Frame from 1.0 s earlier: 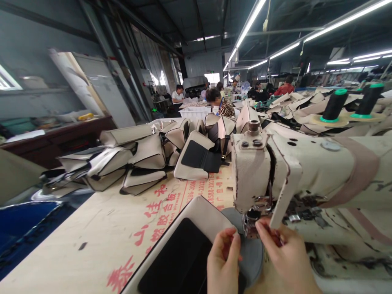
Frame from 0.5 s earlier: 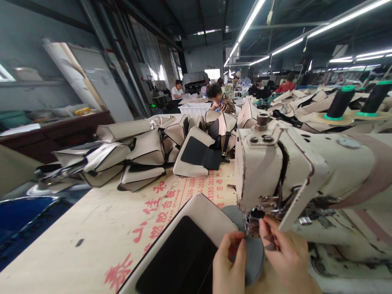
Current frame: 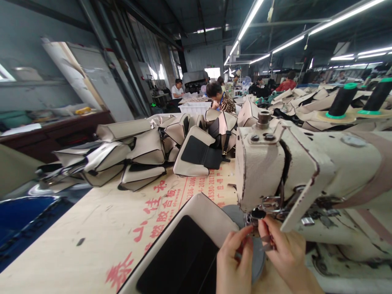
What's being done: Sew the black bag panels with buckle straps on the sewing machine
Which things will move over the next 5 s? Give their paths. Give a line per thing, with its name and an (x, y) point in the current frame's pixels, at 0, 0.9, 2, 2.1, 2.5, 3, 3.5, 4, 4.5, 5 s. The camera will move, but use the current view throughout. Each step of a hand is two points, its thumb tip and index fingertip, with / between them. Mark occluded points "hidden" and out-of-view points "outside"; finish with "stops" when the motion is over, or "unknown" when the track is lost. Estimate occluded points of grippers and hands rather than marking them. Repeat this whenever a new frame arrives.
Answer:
small dark red thread snips: (268, 243) (267, 253) (259, 236) (260, 236) (269, 237) (276, 265) (286, 249) (288, 247) (284, 253) (280, 250)
left hand: (249, 240)/(253, 233) (253, 234)/(256, 222) (245, 228)/(246, 224) (244, 226)/(244, 223) (248, 237)/(249, 233) (257, 233)/(265, 250) (255, 228)/(258, 233) (254, 223)/(257, 227) (254, 223)/(257, 230) (251, 222)/(251, 241)
right hand: (263, 224)/(264, 219) (265, 244)/(260, 228) (259, 226)/(256, 224) (258, 226)/(256, 222) (259, 238)/(271, 217) (268, 257)/(259, 249) (260, 244)/(258, 239) (264, 239)/(259, 234) (264, 241)/(262, 233) (264, 238)/(259, 227)

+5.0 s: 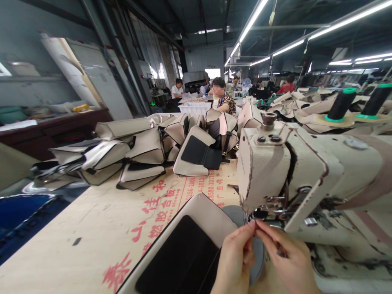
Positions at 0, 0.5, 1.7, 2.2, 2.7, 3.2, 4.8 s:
small dark red thread snips: (281, 250) (275, 243) (263, 243) (264, 241) (286, 252) (261, 243) (261, 254)
left hand: (252, 222)/(252, 242) (254, 230)/(258, 249) (249, 228)/(251, 226) (247, 234)/(252, 222) (251, 232)/(250, 221) (244, 240)/(241, 227) (235, 229)/(238, 238)
right hand: (265, 238)/(260, 227) (264, 225)/(266, 222) (260, 229)/(257, 223) (268, 234)/(260, 221) (272, 247)/(273, 228) (260, 249)/(259, 240) (250, 237)/(259, 213)

